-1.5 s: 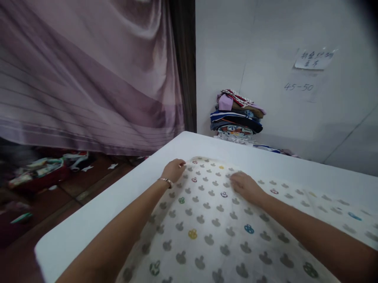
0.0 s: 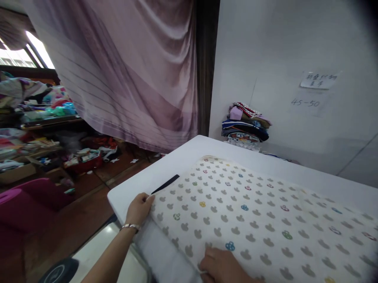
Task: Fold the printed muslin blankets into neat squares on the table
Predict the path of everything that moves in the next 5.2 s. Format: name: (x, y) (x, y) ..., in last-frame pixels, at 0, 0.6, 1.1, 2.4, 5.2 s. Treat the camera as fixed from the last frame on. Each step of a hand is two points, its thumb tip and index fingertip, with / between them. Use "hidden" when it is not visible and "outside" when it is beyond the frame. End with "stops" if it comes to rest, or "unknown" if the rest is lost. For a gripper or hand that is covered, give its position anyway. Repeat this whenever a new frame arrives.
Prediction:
cream mushroom-print muslin blanket: (269, 220) (281, 225) (299, 229) (299, 229) hidden
left hand: (153, 195)/(150, 202) (194, 183)/(193, 176) (217, 160)/(211, 154) (218, 161)/(213, 155) unknown
right hand: (205, 276)/(204, 274) (234, 199)/(229, 193) (225, 180)/(230, 173) (292, 192)/(298, 186) unknown

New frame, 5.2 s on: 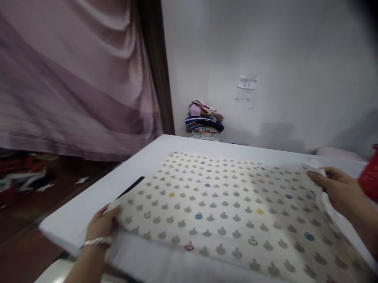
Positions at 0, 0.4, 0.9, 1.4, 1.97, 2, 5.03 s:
cream mushroom-print muslin blanket: hidden (210, 188) (193, 188) (193, 187) (194, 188) (194, 188) (254, 171)

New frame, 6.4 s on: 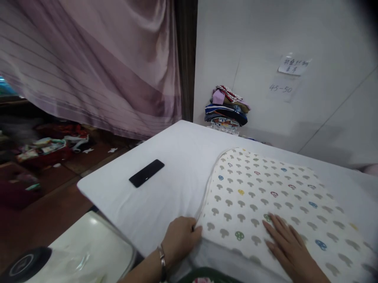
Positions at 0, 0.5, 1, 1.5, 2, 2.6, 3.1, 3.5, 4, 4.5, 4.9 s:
cream mushroom-print muslin blanket: (272, 200) (272, 195) (272, 192) (272, 193) (277, 194) (275, 194) (276, 195) (274, 194) (274, 194) (278, 193) (279, 191)
left hand: (200, 228)/(192, 238) (220, 160)/(215, 160) (235, 173)/(237, 174) (231, 155)/(227, 154) (239, 158)/(238, 157) (233, 153)/(230, 153) (239, 152)/(238, 151) (239, 161)/(235, 157) (237, 154)/(234, 153) (242, 148)/(241, 148) (250, 152)/(251, 151)
right hand: (268, 242)/(262, 220) (235, 163)/(234, 161) (238, 156)/(240, 153) (243, 162)/(243, 153) (245, 160)/(244, 153) (249, 156)/(248, 156) (247, 156)/(247, 155) (247, 158)/(246, 156) (246, 157)/(245, 155) (247, 155)/(246, 153) (251, 153)/(249, 152)

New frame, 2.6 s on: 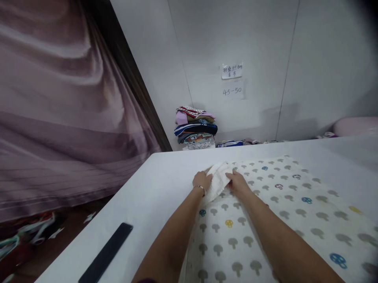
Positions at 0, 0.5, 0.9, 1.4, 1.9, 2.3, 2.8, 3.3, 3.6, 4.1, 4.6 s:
left hand: (211, 174)/(208, 176) (216, 172)/(214, 170) (219, 181)/(215, 177) (215, 174)/(213, 173) (215, 167)/(215, 167) (222, 171)/(224, 168) (205, 174)/(204, 173) (209, 166)/(209, 167) (220, 174)/(220, 173) (216, 168)/(215, 170) (225, 183)/(223, 176)

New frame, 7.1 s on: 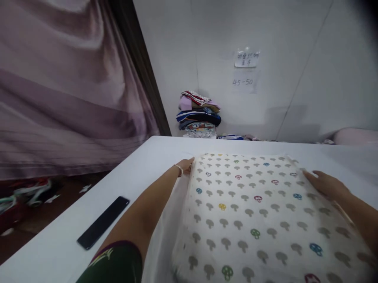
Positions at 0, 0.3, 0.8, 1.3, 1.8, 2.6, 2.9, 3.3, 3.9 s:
cream mushroom-print muslin blanket: (254, 204) (255, 207) (257, 213) (259, 222) (260, 239) (254, 239) (248, 233) (246, 221) (234, 222)
left hand: (195, 157)/(196, 166) (195, 178)/(194, 186) (193, 191)/(189, 190) (178, 256)/(178, 246) (177, 270)/(179, 261) (170, 278)/(174, 254) outside/(175, 255) (173, 280)/(177, 257) (172, 278)/(177, 259)

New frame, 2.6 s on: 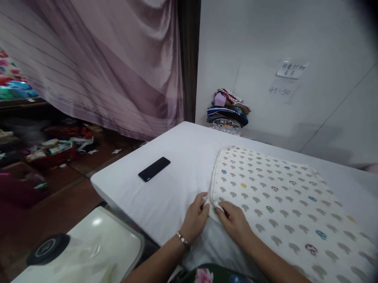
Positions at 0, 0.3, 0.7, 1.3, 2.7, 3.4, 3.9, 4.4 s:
cream mushroom-print muslin blanket: (275, 195) (271, 192) (267, 189) (256, 189) (260, 188) stops
left hand: (209, 204)/(209, 195) (211, 209)/(209, 197) (209, 208)/(210, 199) (208, 207)/(209, 200) (208, 207)/(211, 199) (209, 197)/(208, 196) (219, 183)/(219, 181) (218, 176)/(218, 181)
right hand: (219, 210)/(215, 212) (216, 216)/(213, 217) (222, 162)/(214, 160) (219, 162)/(219, 164) (227, 159)/(226, 161) (225, 162)/(225, 163) (227, 160)/(225, 162) (223, 160)/(218, 161)

